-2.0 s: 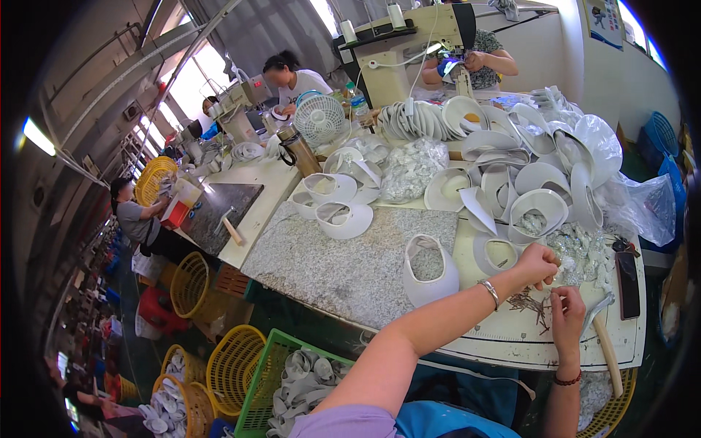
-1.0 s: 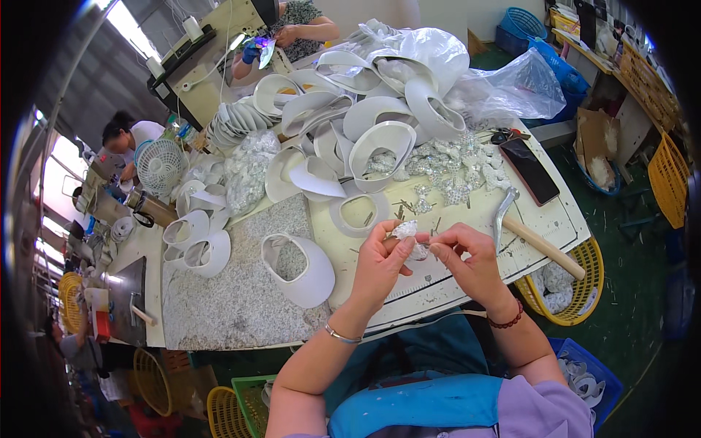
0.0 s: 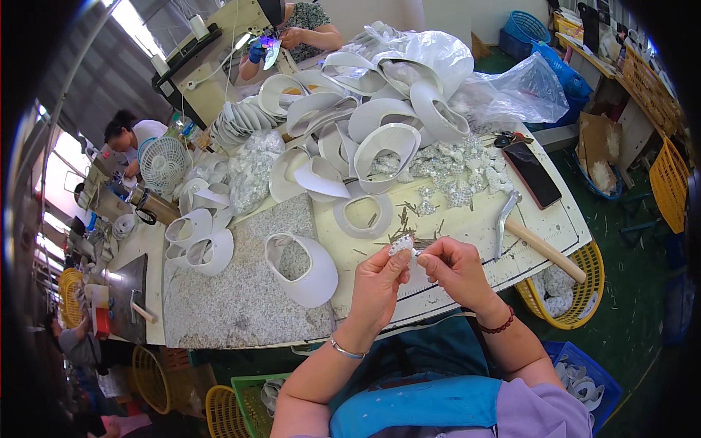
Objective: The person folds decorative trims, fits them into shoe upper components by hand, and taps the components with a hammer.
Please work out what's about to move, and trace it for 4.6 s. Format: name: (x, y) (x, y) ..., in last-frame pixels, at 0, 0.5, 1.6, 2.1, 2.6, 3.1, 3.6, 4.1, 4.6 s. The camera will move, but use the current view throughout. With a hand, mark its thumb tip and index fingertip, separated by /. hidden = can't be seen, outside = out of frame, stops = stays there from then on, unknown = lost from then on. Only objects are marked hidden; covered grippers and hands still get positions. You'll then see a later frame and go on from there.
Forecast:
sparkly decorative bow trim: (405, 246) (403, 260) (403, 266) (409, 266) (426, 257) (426, 255) (408, 280) (414, 278) (407, 285)
left hand: (400, 254)/(407, 243) (403, 260)/(408, 251) (398, 268)/(409, 263) (401, 268)/(412, 264) (419, 257)/(431, 263) (419, 259)/(430, 260) (410, 287)/(419, 277) (410, 282)/(417, 272) (405, 290)/(408, 278)
right hand: (418, 260)/(422, 261) (413, 265)/(416, 267) (412, 270)/(425, 280) (418, 265)/(423, 279) (437, 258)/(441, 269) (439, 256)/(442, 267) (420, 285)/(422, 290) (423, 284)/(426, 286) (412, 287)/(417, 290)

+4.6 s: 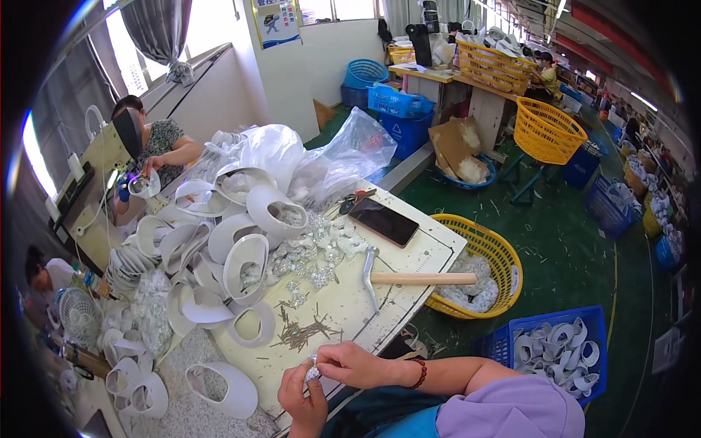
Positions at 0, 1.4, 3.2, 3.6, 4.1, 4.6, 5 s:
left hand: (311, 374)/(308, 363) (309, 368)/(307, 360) (296, 373)/(289, 361) (298, 378)/(293, 370) (295, 383)/(293, 371) (299, 383)/(292, 375) (250, 409)/(230, 392)
right hand: (317, 369)/(325, 368) (315, 369)/(326, 365) (303, 367)/(296, 358) (304, 369)/(303, 366) (307, 383)/(302, 376) (313, 372)/(302, 364) (312, 381)/(299, 376)

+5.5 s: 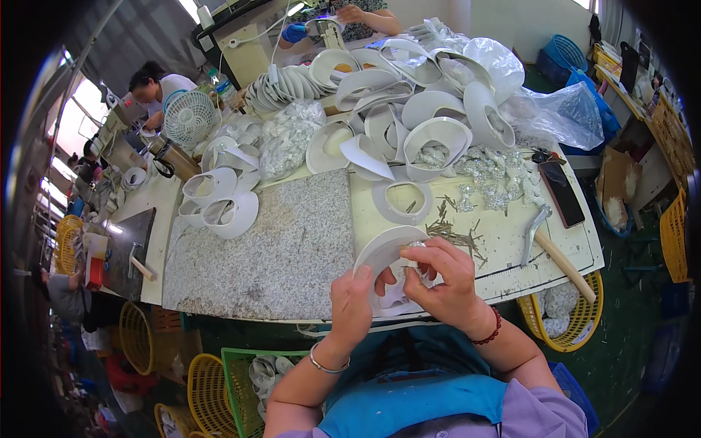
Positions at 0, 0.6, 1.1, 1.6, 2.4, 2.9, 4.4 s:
sparkly decorative bow trim: (417, 249) (426, 277) (421, 261) (423, 259) hidden hidden (417, 263)
white shoe upper: (389, 261) (402, 274) (406, 260) (408, 258) (454, 241) (442, 228) (408, 251)
left hand: (368, 267)/(388, 269) (396, 275)/(402, 261) (399, 280)/(404, 267) (403, 289)/(398, 262) (438, 292)/(433, 256) (439, 284)/(424, 240) (388, 285)/(396, 264)
right hand: (411, 271)/(405, 252) (425, 294)/(421, 285) (417, 274)/(414, 256) (420, 270)/(417, 255) (439, 257)/(449, 249) (443, 240)/(446, 221) (414, 267)/(412, 253)

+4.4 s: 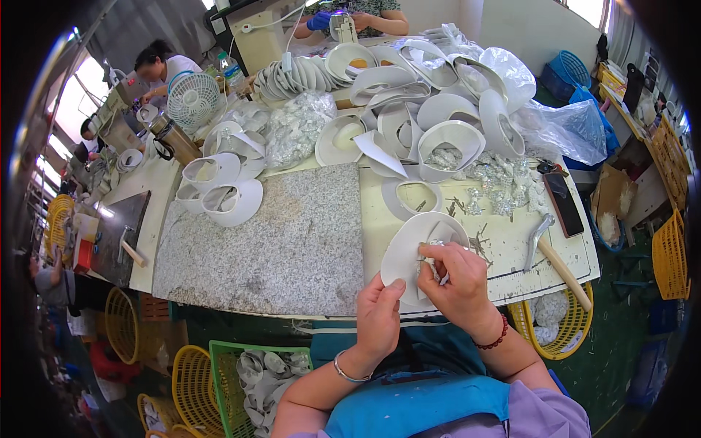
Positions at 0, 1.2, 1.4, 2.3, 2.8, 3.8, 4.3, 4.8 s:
sparkly decorative bow trim: (428, 262) (421, 272) (420, 276) (427, 285) (430, 292) (435, 291) (437, 290) (452, 286)
white shoe upper: (418, 250) (419, 263) (420, 262) (427, 270) (432, 275) (440, 279) (432, 285) (437, 287)
left hand: (396, 283)/(405, 262) (408, 282)/(404, 255) (407, 280)/(405, 256) (418, 281)/(419, 270) (419, 282)/(423, 264) (423, 290)/(431, 269) (418, 291)/(426, 271) (425, 293)/(434, 274)
right hand: (425, 265)/(424, 251) (435, 267)/(432, 253) (431, 273)/(430, 265) (434, 286)/(439, 281) (437, 285)/(442, 281) (441, 287)/(446, 285) (439, 288)/(443, 286) (450, 286)/(462, 272)

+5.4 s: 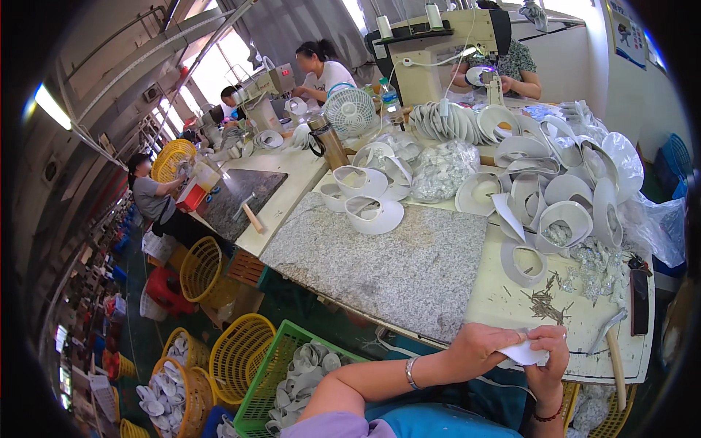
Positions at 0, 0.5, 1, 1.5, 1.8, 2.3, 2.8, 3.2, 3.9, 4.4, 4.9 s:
white shoe upper: (522, 350) (520, 346) (519, 335) (518, 346) (518, 344) (521, 345) (459, 288) (455, 287) (458, 284) (462, 288) (462, 290)
left hand: (509, 352)/(522, 336) (511, 355)/(521, 333) (507, 345)/(523, 323) (513, 347)/(524, 330) (514, 344)/(521, 328) (503, 348)/(516, 330) (447, 327)/(451, 308) (441, 321)/(445, 299) (443, 321)/(448, 299) stops
right hand: (521, 351)/(535, 345) (528, 349)/(535, 345) (529, 341)/(534, 339) (521, 347)/(534, 335) (521, 345)/(532, 335) (519, 343)/(527, 333) (471, 330)/(464, 314) (470, 324)/(462, 306) (467, 323)/(460, 302) (467, 329)/(461, 305) (517, 333)/(514, 317)

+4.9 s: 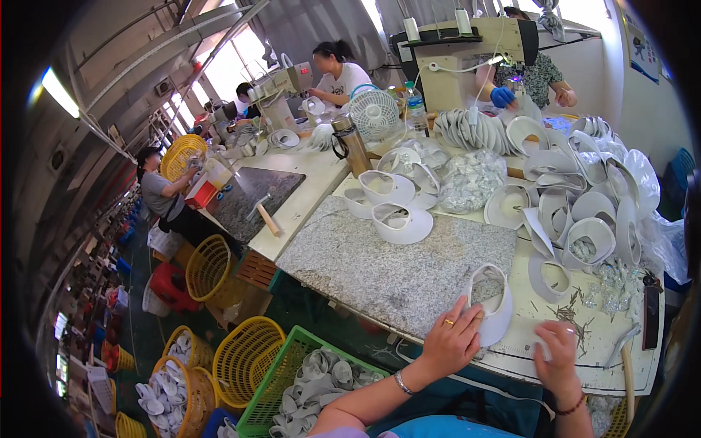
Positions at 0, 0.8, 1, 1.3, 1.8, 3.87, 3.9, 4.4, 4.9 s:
white shoe upper: (490, 304) (493, 308) (493, 308) (485, 298) (485, 301) (485, 299) (484, 298) (483, 292) (417, 172)
wooden-handled hammer: (627, 364) (628, 343) (631, 348) (557, 329) (517, 321) (527, 311) (524, 314) (542, 342) (623, 363)
right hand: (541, 347)/(540, 332) (626, 348)/(630, 339) (625, 349)/(623, 342) (554, 335)/(543, 330) (508, 332)/(508, 323) (505, 324)/(504, 310) (505, 323)/(505, 309) (527, 347)/(530, 331) (620, 362)/(628, 350)

